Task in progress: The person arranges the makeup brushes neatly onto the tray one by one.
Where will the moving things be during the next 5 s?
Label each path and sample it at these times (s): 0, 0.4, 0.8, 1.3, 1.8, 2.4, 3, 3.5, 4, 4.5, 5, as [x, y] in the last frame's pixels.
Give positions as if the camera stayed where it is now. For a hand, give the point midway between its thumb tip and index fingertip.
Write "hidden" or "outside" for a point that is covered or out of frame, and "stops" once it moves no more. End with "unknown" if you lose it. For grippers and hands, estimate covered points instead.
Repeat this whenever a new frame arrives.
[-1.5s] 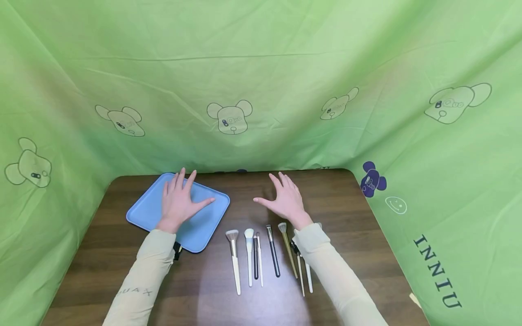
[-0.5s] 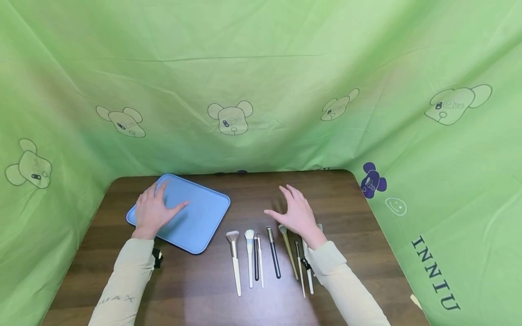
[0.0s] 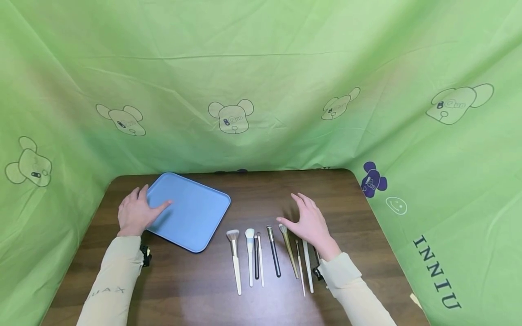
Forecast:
blue plastic tray: [180, 211] [180, 211] [180, 211] [180, 211] [181, 210] [179, 211] [180, 205] [193, 200] [203, 198] [210, 197] [221, 196]
left hand: [160, 194] [149, 202] [142, 208] [140, 212] [132, 220] [128, 223] [136, 226] [147, 226] [158, 222] [166, 220] [180, 219]
right hand: [291, 207] [299, 213] [308, 219] [322, 226] [330, 235] [333, 242] [334, 247] stops

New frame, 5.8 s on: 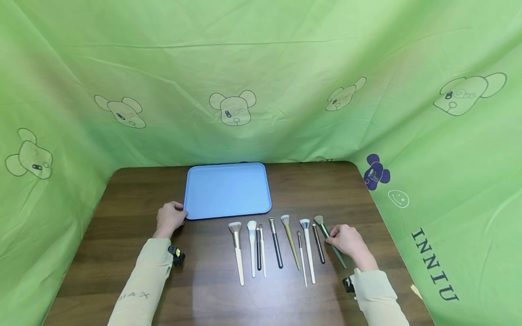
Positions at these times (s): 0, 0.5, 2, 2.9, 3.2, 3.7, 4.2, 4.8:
green makeup brush: [331, 241] [330, 241] [316, 212] [297, 204] [291, 201] [281, 198] [264, 196] [249, 192]
right hand: [336, 242] [335, 242] [322, 213] [302, 204] [297, 202] [286, 200] [268, 198] [253, 194]

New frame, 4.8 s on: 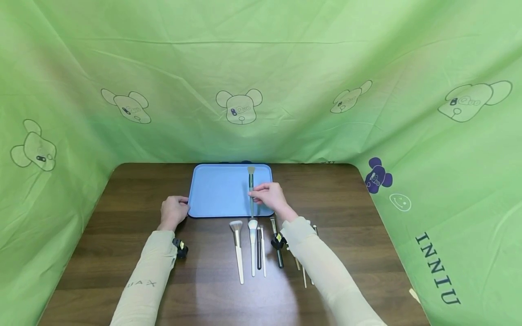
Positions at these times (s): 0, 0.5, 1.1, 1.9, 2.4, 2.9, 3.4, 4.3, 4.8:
green makeup brush: [251, 191] [241, 186] [229, 182] [211, 178] [211, 187] [202, 190] [205, 192] [198, 194] [197, 192]
right hand: [255, 194] [243, 189] [232, 185] [215, 182] [215, 190] [205, 195] [206, 197] [202, 205] [200, 203]

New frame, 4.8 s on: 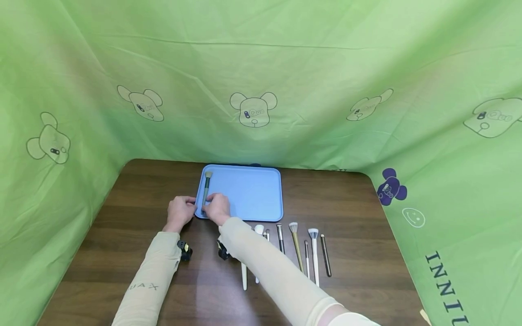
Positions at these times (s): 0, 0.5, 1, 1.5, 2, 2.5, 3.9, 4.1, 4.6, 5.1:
short black makeup brush: [326, 255] [326, 255] [326, 255] [326, 255] [326, 255] [326, 255] [326, 255] [326, 255] [334, 261] [337, 262]
right hand: [208, 204] [208, 202] [219, 186] [243, 173] [280, 178] [316, 188] [339, 237] [337, 251] [334, 258] [334, 257]

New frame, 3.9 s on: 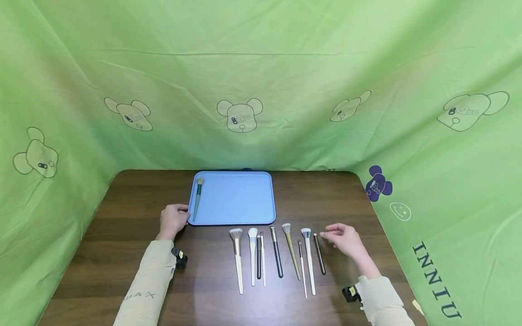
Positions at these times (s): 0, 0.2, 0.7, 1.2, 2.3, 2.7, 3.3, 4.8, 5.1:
short black makeup brush: [320, 254] [320, 254] [320, 254] [323, 254] [319, 230] [313, 223] [296, 220] [265, 214] [259, 211]
right hand: [330, 235] [329, 248] [326, 255] [327, 254] [324, 230] [318, 223] [302, 218] [272, 213] [266, 213]

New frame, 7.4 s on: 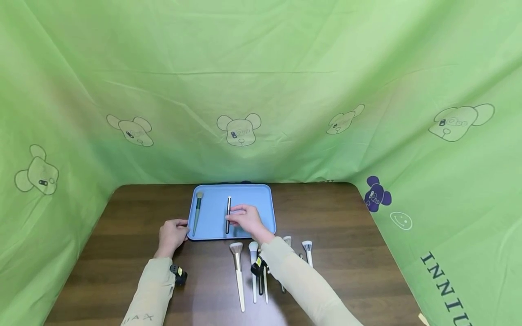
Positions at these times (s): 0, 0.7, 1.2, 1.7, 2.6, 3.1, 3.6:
short black makeup brush: [228, 215] [214, 208] [206, 211] [204, 218] stops
right hand: [232, 215] [217, 209] [209, 211] [206, 219] stops

